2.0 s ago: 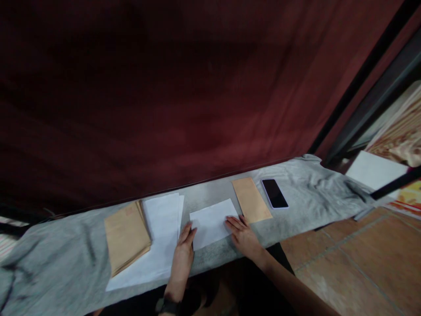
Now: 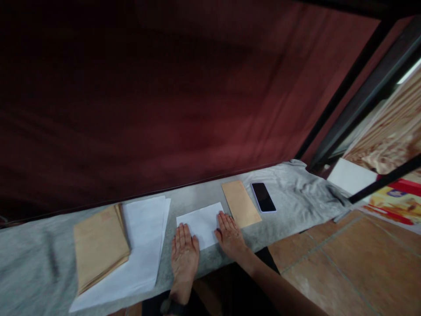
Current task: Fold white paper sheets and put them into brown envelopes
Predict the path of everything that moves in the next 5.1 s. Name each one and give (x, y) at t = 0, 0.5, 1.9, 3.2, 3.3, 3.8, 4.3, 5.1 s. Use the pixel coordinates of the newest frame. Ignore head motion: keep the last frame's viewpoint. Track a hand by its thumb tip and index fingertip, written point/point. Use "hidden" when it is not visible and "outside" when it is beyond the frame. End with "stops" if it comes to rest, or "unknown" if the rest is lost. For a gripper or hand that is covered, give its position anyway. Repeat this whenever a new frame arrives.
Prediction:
left hand: (192, 240)/(185, 225) (208, 233)/(208, 217) (203, 233)/(199, 219) (193, 238)/(187, 223) (191, 240)/(184, 225) (206, 249)/(203, 231) (206, 252)/(206, 234) (203, 229)/(201, 216)
right hand: (217, 231)/(218, 216) (210, 226)/(206, 214) (212, 224)/(213, 210) (216, 239)/(218, 222) (216, 239)/(218, 222) (216, 240)/(218, 222) (213, 238)/(211, 224) (209, 229)/(205, 217)

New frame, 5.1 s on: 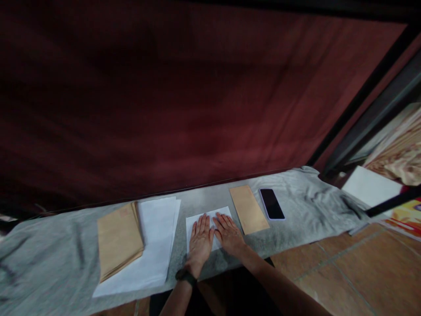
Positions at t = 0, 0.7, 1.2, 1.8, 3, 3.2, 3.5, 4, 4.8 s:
left hand: (211, 231)/(209, 218) (210, 231)/(210, 217) (211, 231)/(210, 217) (205, 233)/(200, 220) (198, 247)/(192, 234) (195, 246)/(189, 234) (193, 244)/(186, 233) (192, 243)/(184, 231) (192, 246)/(191, 248)
right hand: (217, 232)/(213, 220) (217, 231)/(217, 218) (221, 244)/(219, 229) (225, 250)/(226, 233) (225, 250)/(226, 233) (225, 250)/(226, 233) (225, 251)/(226, 233) (223, 249)/(224, 231) (227, 250)/(227, 231)

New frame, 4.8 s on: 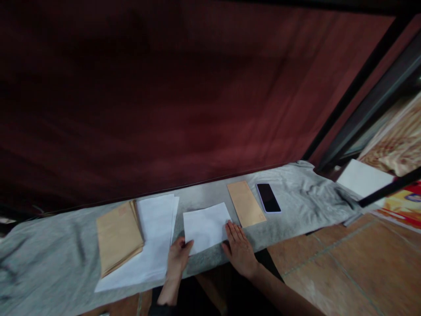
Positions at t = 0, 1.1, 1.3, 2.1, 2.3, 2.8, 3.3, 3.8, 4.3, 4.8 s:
left hand: (191, 241)/(189, 243) (222, 238)/(221, 227) (226, 226)/(224, 214) (205, 259)/(208, 238) (192, 259)/(206, 240) (194, 262)/(205, 251) (197, 240)/(197, 242) (194, 226)/(195, 229) stops
right hand: (225, 243)/(225, 225) (228, 255)/(215, 245) (226, 256)/(214, 247) (228, 255)/(216, 248) (232, 256)/(219, 248) (239, 248)/(224, 243) (228, 229)/(228, 232) (226, 219)/(225, 217) (227, 221)/(226, 213) (210, 228)/(210, 215)

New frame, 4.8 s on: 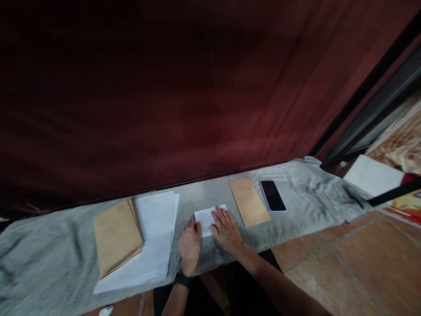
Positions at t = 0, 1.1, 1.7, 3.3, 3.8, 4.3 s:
left hand: (197, 225)/(195, 227) (212, 227)/(202, 213) (211, 226)/(202, 215) (212, 233)/(200, 219) (209, 226)/(208, 217) (200, 225)/(199, 222)
right hand: (211, 227)/(212, 213) (220, 218)/(221, 206) (223, 224)/(222, 210) (217, 205)/(218, 202) (217, 210)/(212, 211) (215, 228)/(211, 218)

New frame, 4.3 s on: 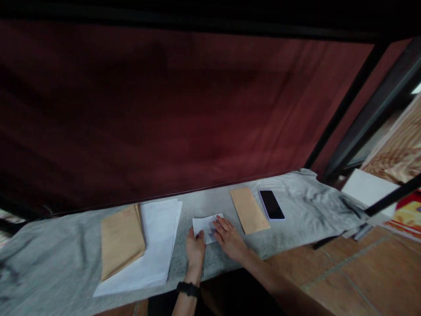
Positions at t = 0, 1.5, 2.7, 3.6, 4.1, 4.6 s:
left hand: (202, 230)/(201, 228) (202, 240)/(196, 228) (209, 238)/(205, 225) (203, 240)/(196, 227) (196, 239)/(193, 230) (199, 231)/(196, 230)
right hand: (217, 234)/(213, 224) (218, 236)/(218, 221) (220, 239)/(219, 223) (220, 237)/(220, 222) (220, 238)/(221, 221) (213, 244)/(208, 225)

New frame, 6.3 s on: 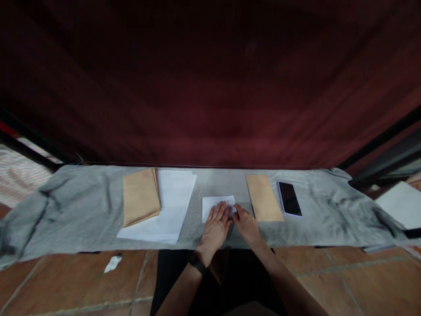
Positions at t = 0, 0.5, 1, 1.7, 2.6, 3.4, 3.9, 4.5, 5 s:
folded white paper sheet: (218, 209) (219, 209) (218, 210) (218, 209) (220, 208) (221, 208) (226, 196) (218, 209) (217, 209)
left hand: (226, 221)/(228, 207) (226, 233)/(224, 215) (221, 230)/(222, 212) (220, 217)/(221, 203) (211, 214)/(208, 200) (215, 214)/(209, 200) (226, 207)/(226, 196) (207, 208)/(208, 201) (204, 211)/(203, 203)
right hand: (237, 215)/(233, 206) (235, 214)/(234, 207) (224, 226)/(224, 211) (231, 225)/(231, 211) (229, 212)/(231, 199) (234, 206)/(232, 208) (232, 205)/(228, 200) (223, 218)/(218, 208) (229, 218)/(228, 205)

